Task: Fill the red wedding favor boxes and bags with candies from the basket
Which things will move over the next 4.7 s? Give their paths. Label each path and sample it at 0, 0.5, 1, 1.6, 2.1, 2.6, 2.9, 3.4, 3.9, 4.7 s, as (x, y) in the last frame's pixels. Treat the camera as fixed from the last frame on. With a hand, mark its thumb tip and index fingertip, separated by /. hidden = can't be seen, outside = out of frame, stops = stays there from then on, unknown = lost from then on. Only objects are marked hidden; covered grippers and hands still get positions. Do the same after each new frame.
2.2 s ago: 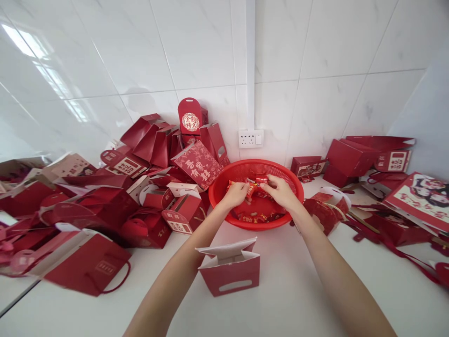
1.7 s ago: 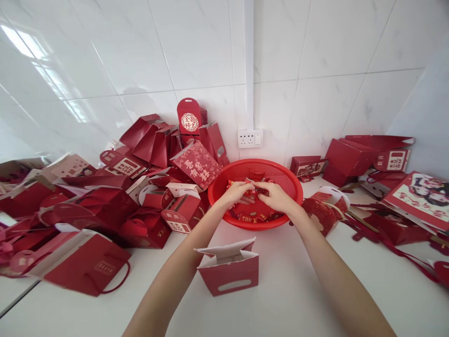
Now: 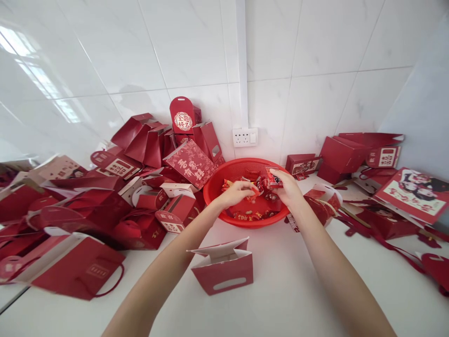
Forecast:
left hand: (258, 194)/(259, 195) (263, 201)/(255, 203) (259, 191)/(268, 190) (259, 211)/(268, 210) (259, 201)/(267, 194) (257, 210)/(261, 199) (264, 186)/(261, 181) (246, 211)/(249, 204) (247, 210)/(246, 205) (245, 178)/(241, 176)

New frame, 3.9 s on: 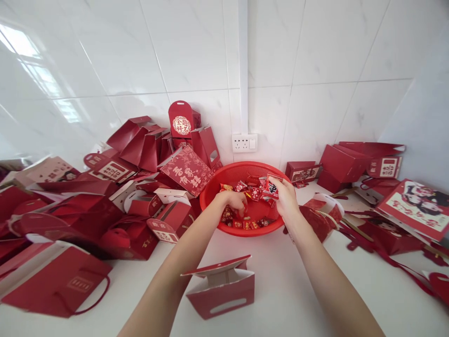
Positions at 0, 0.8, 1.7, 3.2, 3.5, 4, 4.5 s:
left hand: (244, 219)/(244, 213) (243, 184)/(239, 182) (250, 222)/(252, 220) (247, 173)/(250, 177) (250, 187)/(256, 181) (255, 209)/(262, 210) (236, 204)/(234, 205)

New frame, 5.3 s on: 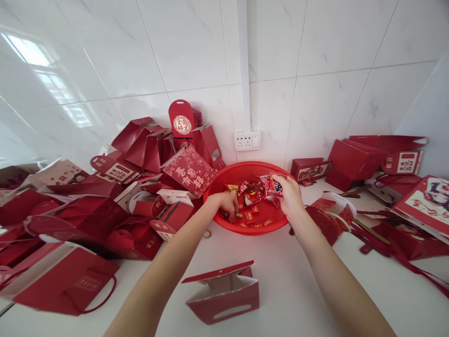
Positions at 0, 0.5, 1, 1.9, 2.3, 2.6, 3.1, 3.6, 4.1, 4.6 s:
red paper favor bag with window: (224, 295) (224, 295) (224, 295) (224, 295) (224, 295) (224, 295) (228, 298) (227, 269) (233, 260) (237, 260)
red printed candy packets: (272, 186) (270, 187) (263, 191) (260, 244) (248, 315) (249, 308) (270, 287) (266, 243) (269, 236) (255, 219)
small red wrapped candy: hidden hidden (233, 189) (187, 245) (127, 267) (130, 278) (155, 271) (213, 219) (207, 229) hidden
left hand: (229, 221)/(235, 216) (233, 225)/(234, 221) (241, 185)/(241, 185) (210, 217)/(224, 207) (137, 248)/(177, 213) (138, 266)/(185, 224) (152, 285)/(198, 235) (226, 231)/(232, 210) (224, 232)/(235, 236) (226, 249)/(237, 225)
right hand: (271, 174)/(273, 176) (269, 176)/(271, 177) (257, 176)/(262, 177) (232, 251)/(236, 233) (229, 306)/(208, 307) (234, 298)/(216, 294) (259, 288)/(237, 279) (252, 255)/(240, 238) (256, 250)/(247, 236) (238, 208)/(243, 203)

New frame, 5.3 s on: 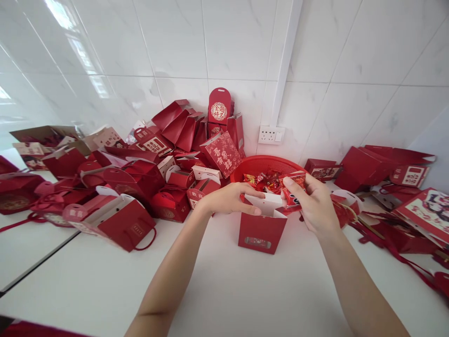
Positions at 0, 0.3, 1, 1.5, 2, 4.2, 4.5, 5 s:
red paper favor bag with window: (262, 227) (262, 226) (261, 228) (261, 228) (263, 229) (264, 231) (265, 230) (275, 231)
left hand: (262, 214)/(266, 198) (263, 213)/(266, 197) (262, 216)/(270, 198) (263, 208)/(266, 197) (259, 207)/(271, 202) (249, 208)/(269, 198) (251, 208)/(269, 197) (269, 211)/(282, 204)
right hand: (284, 177)/(285, 186) (283, 179)/(280, 181) (264, 209)/(253, 209) (268, 208)/(258, 212) (269, 211)/(258, 217) unknown

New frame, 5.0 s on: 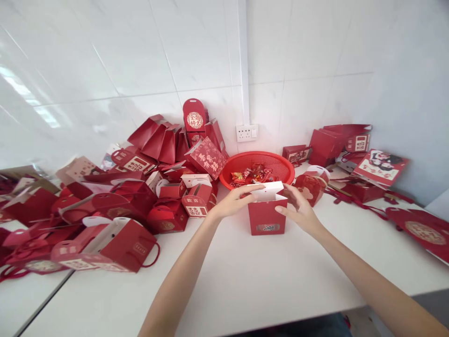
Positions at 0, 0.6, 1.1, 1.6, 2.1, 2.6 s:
red paper favor bag with window: (267, 212) (268, 226) (257, 232) (253, 223) (254, 220) (249, 209)
left hand: (258, 195)/(267, 187) (261, 205)/(255, 198) (247, 206)/(233, 186) (247, 203)/(242, 200) (247, 202)/(242, 196) (239, 191)/(234, 187)
right hand: (277, 205)/(279, 183) (275, 212)/(262, 210) (267, 241)/(253, 221) (268, 235)/(254, 222) (268, 230)/(258, 216) (291, 205)/(271, 198)

